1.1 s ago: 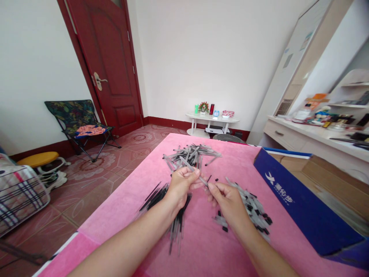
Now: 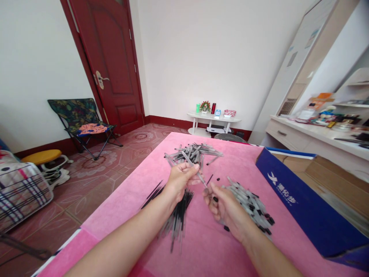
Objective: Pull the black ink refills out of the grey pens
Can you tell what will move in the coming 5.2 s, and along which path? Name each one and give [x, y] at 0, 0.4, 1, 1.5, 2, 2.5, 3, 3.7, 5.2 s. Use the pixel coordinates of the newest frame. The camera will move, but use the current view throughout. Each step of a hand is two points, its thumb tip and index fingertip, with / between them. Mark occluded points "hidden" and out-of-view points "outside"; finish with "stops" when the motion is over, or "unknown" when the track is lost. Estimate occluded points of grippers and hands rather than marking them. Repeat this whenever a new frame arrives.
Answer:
grey pen: [196, 170] [187, 167] [199, 172] [259, 168] [348, 187] hidden hidden hidden hidden
left hand: [199, 165]/[197, 170] [187, 156]/[186, 161] [205, 174]/[201, 176] [220, 185]/[218, 195] [220, 183]/[218, 193] [194, 161]/[193, 166] [182, 152]/[183, 157] [179, 149]/[181, 154] [178, 153]/[180, 157]
right hand: [210, 185]/[205, 196] [199, 207]/[203, 218] [211, 181]/[207, 187] [262, 162]/[262, 168] [338, 177]/[350, 184] [251, 190]/[259, 198] [214, 179]/[208, 179] [210, 178]/[208, 178] unknown

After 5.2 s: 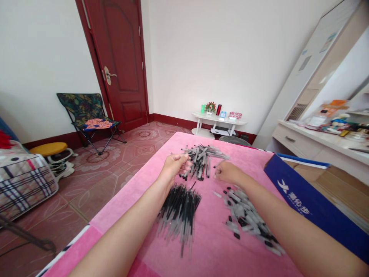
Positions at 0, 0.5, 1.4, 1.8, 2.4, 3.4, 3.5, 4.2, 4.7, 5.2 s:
grey pen: hidden [209, 167] [210, 168] [211, 168] [210, 174] [204, 166] [207, 169] [228, 174] [211, 171] [208, 169]
left hand: [189, 155]/[190, 159] [193, 158]/[194, 162] [218, 175]/[218, 177] [219, 175]/[219, 181] [221, 178]/[219, 180] [210, 167]/[211, 170] [214, 170]/[214, 172] [219, 173]/[229, 188] [217, 171]/[220, 171] [217, 171]/[218, 172]

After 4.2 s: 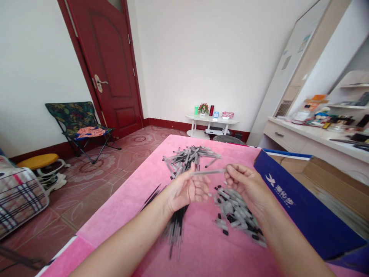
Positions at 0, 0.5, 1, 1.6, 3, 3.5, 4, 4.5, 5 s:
grey pen: [210, 172] [194, 170] [192, 169] [191, 170] [191, 171] [191, 172] [191, 172] [186, 169] [186, 169]
left hand: [201, 171]/[211, 186] [199, 170]/[203, 169] [199, 170]/[202, 171] [197, 169]/[199, 171] [198, 171]/[200, 175] [197, 171]/[199, 176] [197, 173]/[199, 178] [190, 166]/[192, 171] [191, 166]/[193, 171]
right hand: [226, 169]/[225, 171] [215, 171]/[209, 183] [210, 177]/[211, 189] [208, 177]/[208, 190] [206, 182]/[206, 191] [204, 185]/[207, 191] [206, 186]/[207, 191] [217, 189]/[218, 191] [234, 189]/[238, 194]

